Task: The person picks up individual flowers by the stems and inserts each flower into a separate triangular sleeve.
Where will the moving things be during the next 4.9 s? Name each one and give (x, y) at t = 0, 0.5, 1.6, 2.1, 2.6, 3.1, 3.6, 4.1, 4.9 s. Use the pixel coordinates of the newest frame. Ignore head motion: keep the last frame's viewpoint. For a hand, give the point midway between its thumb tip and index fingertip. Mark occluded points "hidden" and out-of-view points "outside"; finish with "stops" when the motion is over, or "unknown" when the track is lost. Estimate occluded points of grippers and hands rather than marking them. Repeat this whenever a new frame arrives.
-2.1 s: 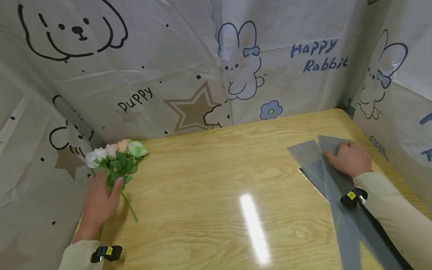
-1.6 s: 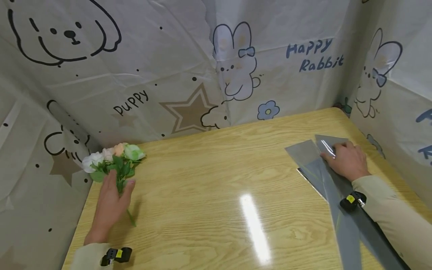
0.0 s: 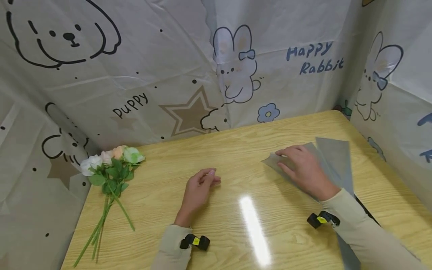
translucent gray triangular sleeve: (325, 201) (317, 198) (305, 195) (306, 195) (306, 196) (310, 201) (307, 196) (303, 190) (298, 184)
left hand: (210, 169) (222, 174) (234, 187) (238, 189) (239, 189) (238, 190) (237, 188) (236, 185) (234, 186)
right hand: (270, 159) (250, 173) (238, 186) (237, 191) (237, 190) (237, 189) (239, 187) (240, 185) (242, 186)

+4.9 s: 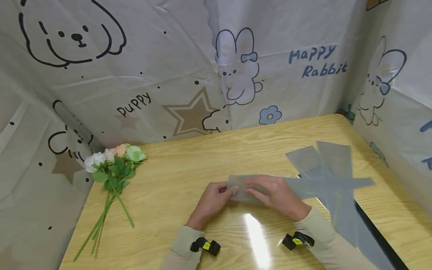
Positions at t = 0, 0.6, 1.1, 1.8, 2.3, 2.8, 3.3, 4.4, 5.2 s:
white rose with green stem: (109, 183) (109, 183) (109, 183) (106, 182) (109, 180) (108, 182) (106, 181) (105, 183) (95, 167)
left hand: (233, 187) (182, 168) (131, 162) (110, 177) (104, 176) (102, 178) (99, 180) (93, 179) (88, 158)

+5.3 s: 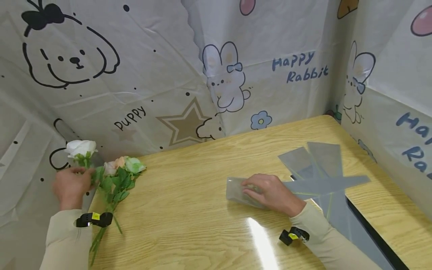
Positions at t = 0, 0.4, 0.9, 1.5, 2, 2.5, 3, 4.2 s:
white rose with green stem: (96, 178) (100, 172) (107, 170) (129, 171) (147, 168) (159, 165) (178, 165) (215, 171)
left hand: (89, 168) (95, 162) (105, 165) (129, 166) (144, 164) (156, 161) (174, 161) (206, 167)

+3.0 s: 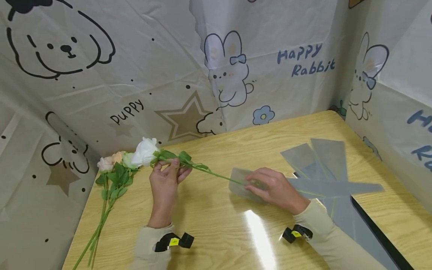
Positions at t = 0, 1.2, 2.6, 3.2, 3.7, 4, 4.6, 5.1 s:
translucent gray triangular sleeve: (301, 186) (301, 185) (299, 181) (298, 176) (298, 176) (298, 176) (299, 176) (302, 180)
white rose with green stem: (178, 162) (217, 168) (237, 174) (233, 171) (235, 171) (238, 171) (248, 175) (259, 179)
left hand: (174, 158) (207, 164) (224, 171) (219, 168) (220, 170) (221, 168) (230, 175) (237, 177)
right hand: (241, 183) (242, 181) (243, 177) (246, 173) (245, 173) (245, 173) (244, 174) (242, 176)

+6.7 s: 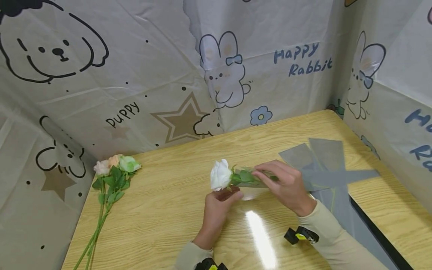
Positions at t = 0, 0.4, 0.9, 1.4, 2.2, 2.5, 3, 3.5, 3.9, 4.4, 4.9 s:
translucent gray triangular sleeve: (302, 180) (303, 182) (302, 186) (303, 193) (305, 194) (306, 194) (308, 195) (307, 194) (308, 194) (314, 195) (319, 196)
white rose with green stem: (253, 178) (252, 180) (252, 183) (252, 185) (255, 187) (256, 187) (256, 186) (256, 185) (256, 185) (255, 184) (257, 178)
left hand: (235, 187) (242, 184) (242, 183) (241, 186) (244, 191) (245, 191) (244, 191) (244, 190) (243, 190) (241, 190) (214, 180)
right hand: (248, 171) (244, 175) (238, 180) (242, 164) (237, 169) (236, 172) (240, 168) (238, 169) (241, 169) (245, 168) (246, 165)

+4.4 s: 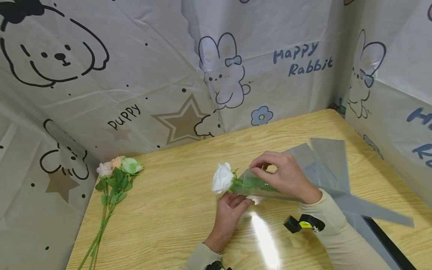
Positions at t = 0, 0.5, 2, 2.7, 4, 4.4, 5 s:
translucent gray triangular sleeve: (315, 195) (320, 197) (320, 194) (320, 186) (314, 190) (315, 192) (310, 191)
white rose with green stem: (256, 184) (258, 179) (261, 180) (266, 181) (283, 188) stops
left hand: (242, 191) (214, 181) (216, 180) (223, 183) (233, 182) (241, 186) (235, 186)
right hand: (245, 169) (246, 166) (243, 168) (244, 169) (236, 177) (233, 181) (233, 180)

